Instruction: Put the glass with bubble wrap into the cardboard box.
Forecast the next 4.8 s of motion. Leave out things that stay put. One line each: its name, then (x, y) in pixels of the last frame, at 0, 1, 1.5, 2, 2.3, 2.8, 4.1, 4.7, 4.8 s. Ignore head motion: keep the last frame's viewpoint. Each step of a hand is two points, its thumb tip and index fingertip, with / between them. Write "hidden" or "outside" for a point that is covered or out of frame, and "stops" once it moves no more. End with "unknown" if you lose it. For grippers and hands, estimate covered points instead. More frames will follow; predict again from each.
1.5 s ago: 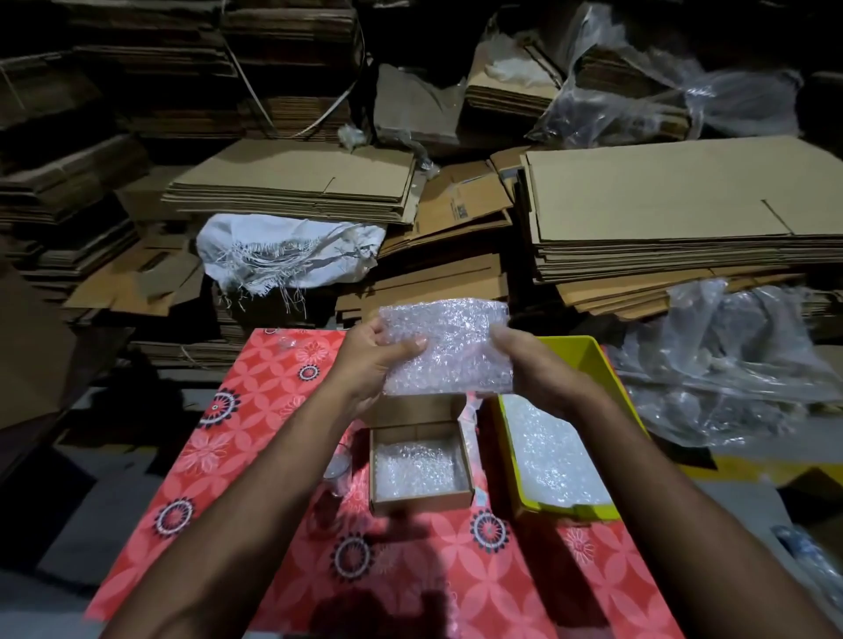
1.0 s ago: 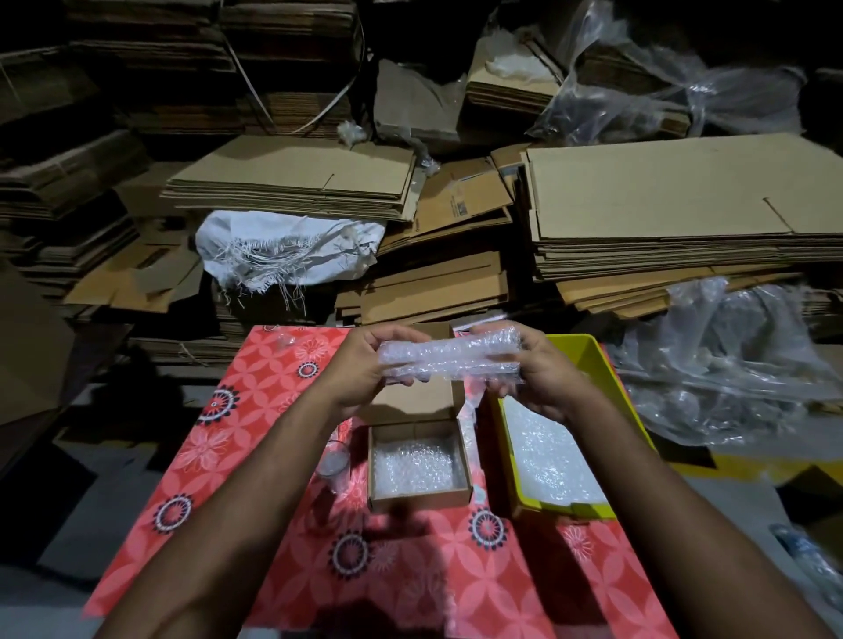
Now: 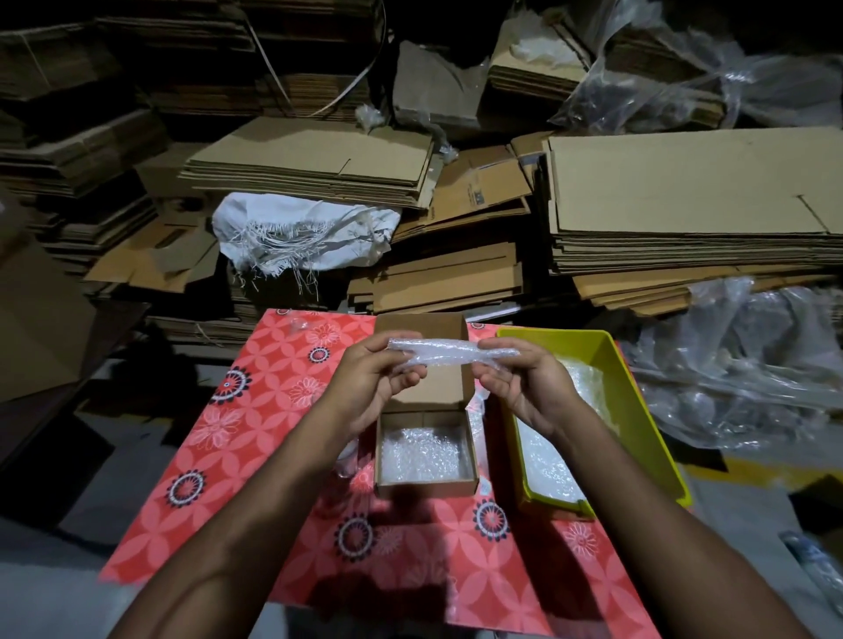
folded bubble wrap sheet: (448, 352) (325, 411) (302, 435) (317, 413) (323, 399) (312, 404) (328, 410) stops
small clear glass: hidden hidden hidden (294, 399) (294, 399) (289, 402) (323, 410) stops
left hand: (405, 359)/(419, 340) (322, 418)/(316, 413) (279, 417)/(292, 418) (300, 439)/(293, 418) (312, 425)/(305, 389) (327, 419)/(324, 391) (312, 439)/(319, 392) (435, 405)/(446, 374) (454, 408)/(463, 378)
right hand: (497, 362)/(479, 348) (329, 402)/(338, 399) (321, 416)/(297, 413) (320, 418)/(316, 398) (336, 392)/(327, 386) (327, 407)/(321, 406) (349, 395)/(328, 382) (554, 420)/(568, 409) (553, 456)/(578, 438)

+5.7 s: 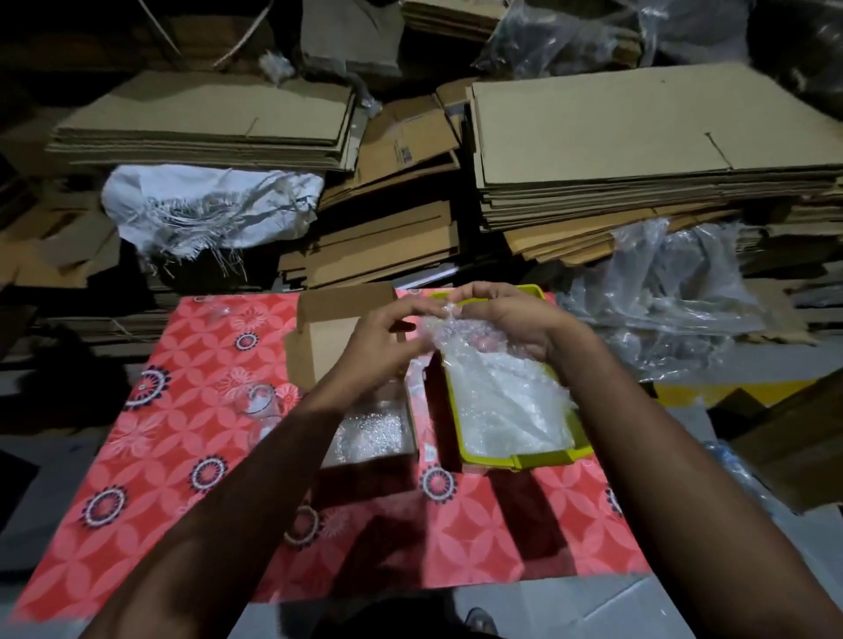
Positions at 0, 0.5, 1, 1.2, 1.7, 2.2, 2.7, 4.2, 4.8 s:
clear bubble wrap sheet: (498, 379) (362, 282) (313, 295) (319, 329) (332, 288) (304, 288) (323, 292) (331, 295) (336, 277)
left hand: (439, 338)/(445, 308) (330, 267)/(329, 275) (285, 203)/(293, 234) (315, 272)/(312, 259) (279, 273)/(292, 263) (257, 251)/(253, 248) (238, 211)/(290, 214) (291, 264)/(303, 248) (313, 272)/(316, 251)
right hand: (454, 314)/(446, 304) (382, 332)/(367, 285) (343, 272)/(336, 272) (343, 260)/(337, 273) (362, 283)/(325, 278) (334, 262)/(341, 233) (330, 262)/(336, 263) (370, 283)/(353, 273) (359, 273)/(364, 277)

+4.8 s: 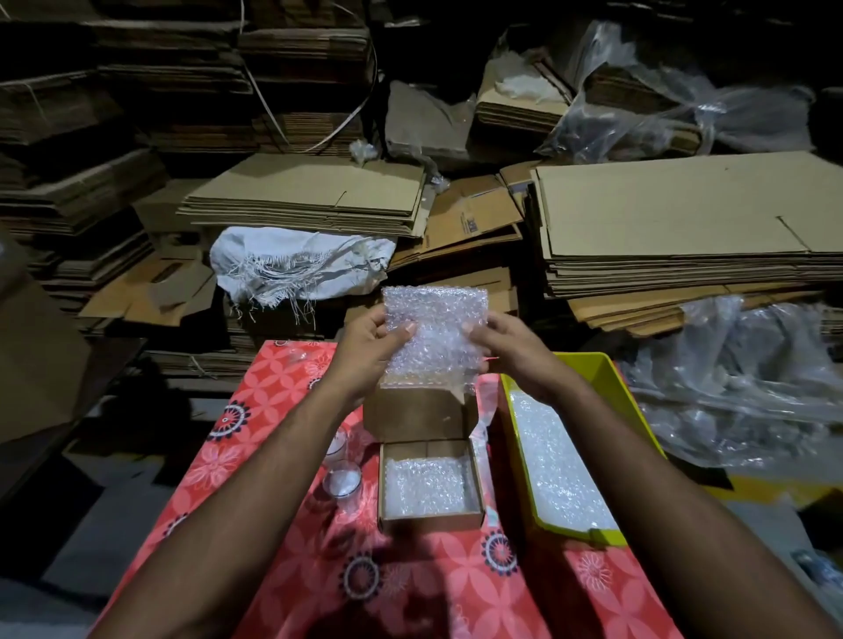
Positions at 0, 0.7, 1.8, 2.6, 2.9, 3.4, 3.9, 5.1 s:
folded bubble wrap sheet: (336, 445) (336, 445) (336, 445) hidden hidden hidden hidden (318, 447)
clear bubble wrap sheet: (433, 333) (441, 346) (417, 358) (408, 369) (391, 379) (346, 396) (330, 415) (324, 406)
small clear glass: (336, 447) (336, 447) (336, 447) (336, 447) hidden hidden hidden (312, 445)
left hand: (413, 328)/(416, 310) (409, 341)/(418, 326) (392, 367)/(389, 352) (395, 378)/(384, 373) (379, 395)/(372, 383) (344, 405)/(335, 393) (283, 431)/(312, 426) (318, 455)/(322, 436)
right hand: (458, 331)/(457, 335) (471, 344)/(453, 315) (436, 365)/(436, 347) (415, 371)/(427, 358) (396, 384)/(408, 374) (350, 399)/(352, 380) (320, 433)/(324, 399) (327, 394)/(336, 397)

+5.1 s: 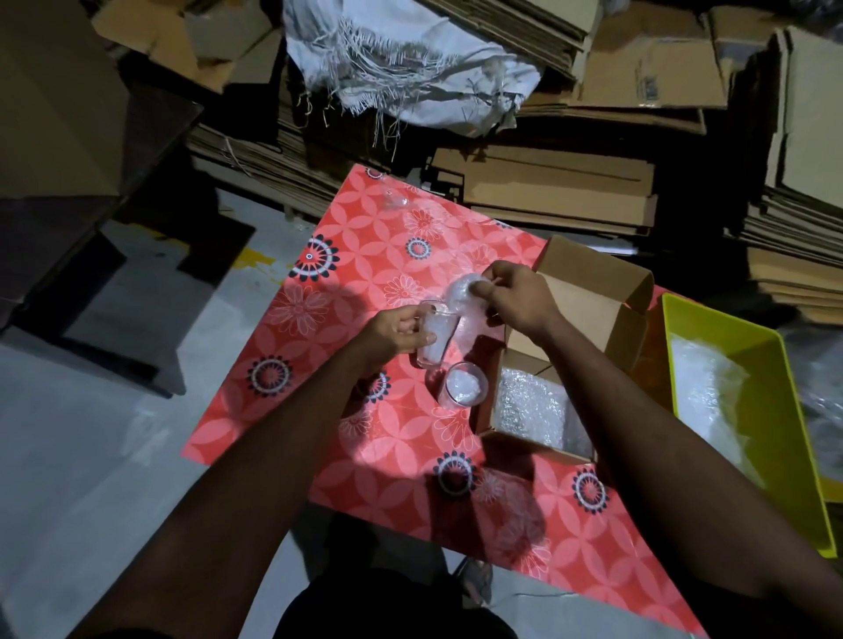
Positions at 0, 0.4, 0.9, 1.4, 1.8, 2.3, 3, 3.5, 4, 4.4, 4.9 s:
clear bubble wrap sheet: (465, 298) (454, 314) (437, 342) (412, 345) (419, 339) (413, 343) (415, 347) (422, 342) (441, 311) (552, 356) (590, 408)
small clear glass: (436, 336) (438, 336) (427, 347) (410, 348) (419, 343) (411, 347) (414, 351) (419, 346) (440, 327) (560, 381) (600, 425)
left hand: (431, 344)/(431, 319) (436, 355)/(435, 317) (425, 374)/(427, 330) (415, 373)/(413, 330) (415, 373)/(414, 330) (411, 375)/(414, 331) (413, 375)/(418, 328) (409, 377)/(413, 328) (434, 355)/(431, 306) (541, 373)/(538, 352) (487, 406)/(505, 374)
right hand: (473, 285)/(482, 292) (463, 303)/(473, 299) (445, 338)/(445, 334) (426, 343)/(425, 349) (444, 337)/(417, 328) (429, 350)/(415, 350) (431, 346)/(420, 344) (439, 337)/(422, 334) (477, 338)/(475, 281) (539, 435)/(562, 323) (580, 462)/(594, 383)

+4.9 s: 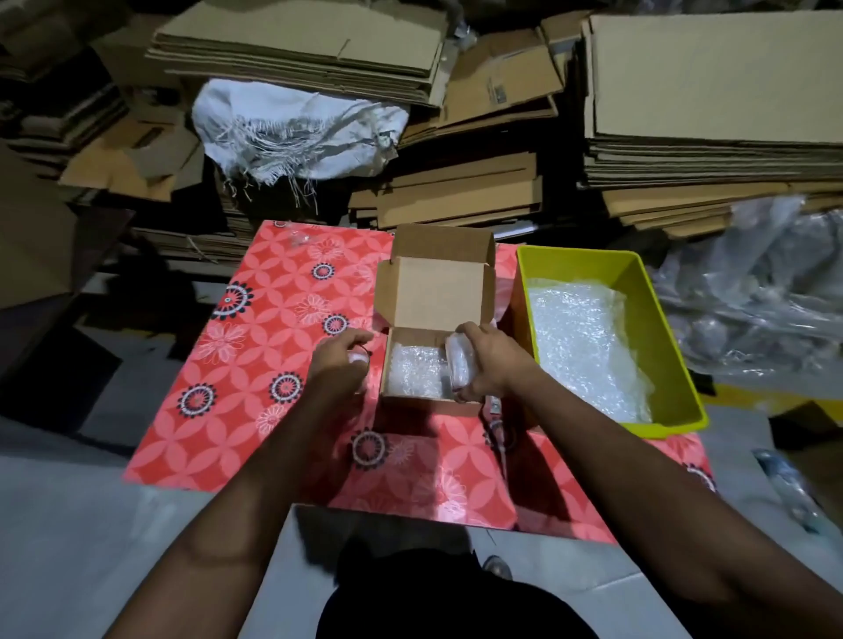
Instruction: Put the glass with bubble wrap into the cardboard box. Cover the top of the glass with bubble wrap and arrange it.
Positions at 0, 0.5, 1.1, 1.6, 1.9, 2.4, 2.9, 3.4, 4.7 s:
small clear glass: (357, 362) (357, 376) (393, 359) (416, 358) (404, 370) (408, 371) stops
wide bubble wrap sheet: (586, 349) (586, 349) (586, 349) (586, 349) (586, 349) (586, 349) (586, 349) (575, 347) (453, 326)
left hand: (364, 372)/(373, 341) (349, 379)/(352, 369) (376, 341)/(379, 334) (366, 353)/(377, 337) (391, 383)/(393, 355) (387, 378)/(390, 348) (407, 355)/(405, 334) (476, 351)/(483, 337) (437, 325)/(442, 305)
right hand: (458, 401)/(462, 332) (445, 395)/(444, 338) (398, 402)/(394, 315) (406, 390)/(424, 320) (399, 403)/(410, 344) (437, 382)/(437, 374) (462, 369)/(457, 354) (554, 393)/(570, 369) (457, 379)/(452, 353)

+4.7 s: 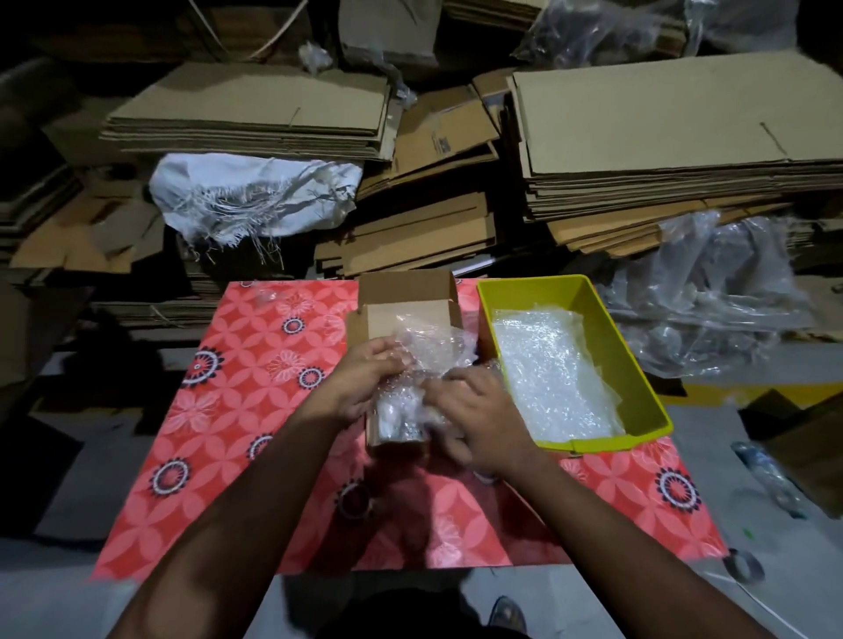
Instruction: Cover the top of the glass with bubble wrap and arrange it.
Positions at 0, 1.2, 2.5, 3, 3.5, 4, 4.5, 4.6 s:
wide bubble wrap sheet: (424, 366) (401, 294) (387, 294) (404, 264) (409, 280) (411, 302) (421, 295) (419, 306)
left hand: (409, 367)/(412, 346) (344, 268)/(348, 256) (346, 258)/(335, 247) (389, 261)/(385, 259) (386, 267)/(382, 255) (345, 281)/(367, 276) (391, 288)/(355, 240) (392, 283)/(365, 258)
right hand: (433, 418)/(426, 393) (424, 260)/(407, 233) (408, 292)/(406, 264) (427, 254)/(427, 254) (432, 269)/(438, 283) (484, 302)/(447, 301) (454, 263)/(431, 279) (441, 287)/(436, 286)

